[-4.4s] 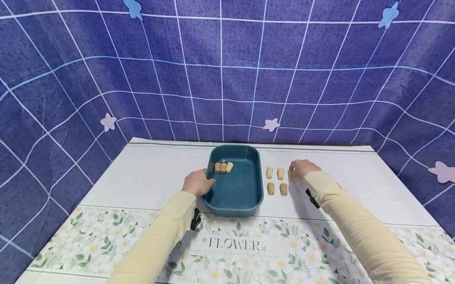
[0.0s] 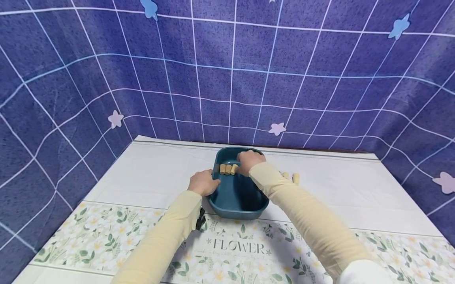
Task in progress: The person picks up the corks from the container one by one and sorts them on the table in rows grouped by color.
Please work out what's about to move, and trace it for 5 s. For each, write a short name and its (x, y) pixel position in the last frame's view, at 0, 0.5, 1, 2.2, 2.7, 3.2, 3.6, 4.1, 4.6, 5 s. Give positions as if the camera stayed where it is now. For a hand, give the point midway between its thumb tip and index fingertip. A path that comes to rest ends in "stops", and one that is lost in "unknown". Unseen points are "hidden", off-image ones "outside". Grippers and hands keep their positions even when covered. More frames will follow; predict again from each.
light beige cork: (234, 170) (234, 170) (233, 169) (235, 167) (238, 165) (246, 164) (259, 163) (272, 164) (285, 167) (295, 169)
right hand: (233, 166) (231, 168) (231, 172) (234, 168) (236, 169) (243, 168) (255, 166) (269, 167) (282, 169) (291, 172)

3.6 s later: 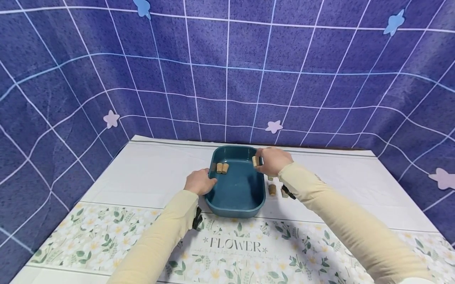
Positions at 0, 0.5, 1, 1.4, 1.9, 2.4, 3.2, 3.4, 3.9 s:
light beige cork: (255, 162) (268, 163) (282, 165) (291, 168) (302, 171) (308, 175) stops
right hand: (252, 165) (265, 165) (278, 168) (288, 171) (299, 174) (305, 175) stops

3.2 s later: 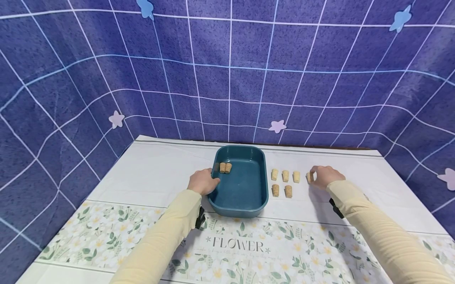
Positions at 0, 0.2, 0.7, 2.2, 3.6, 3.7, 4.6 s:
right hand: (307, 178) (308, 178) (309, 176) (277, 162) (242, 158) (240, 158) (226, 162)

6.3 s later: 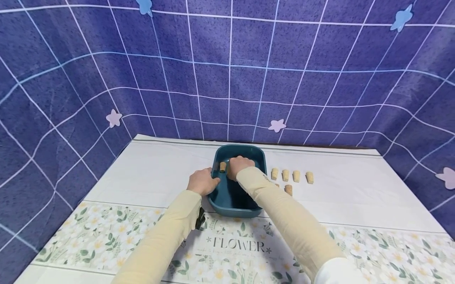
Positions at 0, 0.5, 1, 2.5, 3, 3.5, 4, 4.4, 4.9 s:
brown cork: (228, 167) (230, 165) (234, 163) (273, 166) (288, 173) (297, 181) (302, 189) stops
right hand: (226, 171) (227, 170) (230, 168) (270, 169) (283, 176) (294, 187) (298, 193) stops

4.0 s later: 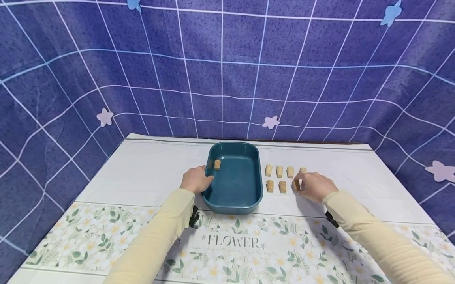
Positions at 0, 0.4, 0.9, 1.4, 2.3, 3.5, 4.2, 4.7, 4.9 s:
right hand: (291, 190) (292, 190) (291, 189) (291, 190) (292, 179) (257, 160) (231, 161) (218, 162) (216, 161)

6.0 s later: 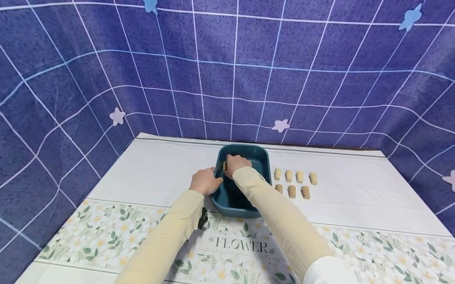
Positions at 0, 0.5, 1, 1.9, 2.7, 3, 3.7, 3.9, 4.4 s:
brown cork: (225, 166) (225, 168) (226, 172) (236, 164) (258, 164) (272, 165) (304, 173) (312, 178) (319, 189)
right hand: (222, 167) (222, 170) (222, 176) (232, 167) (253, 168) (268, 167) (300, 175) (307, 179) (315, 192)

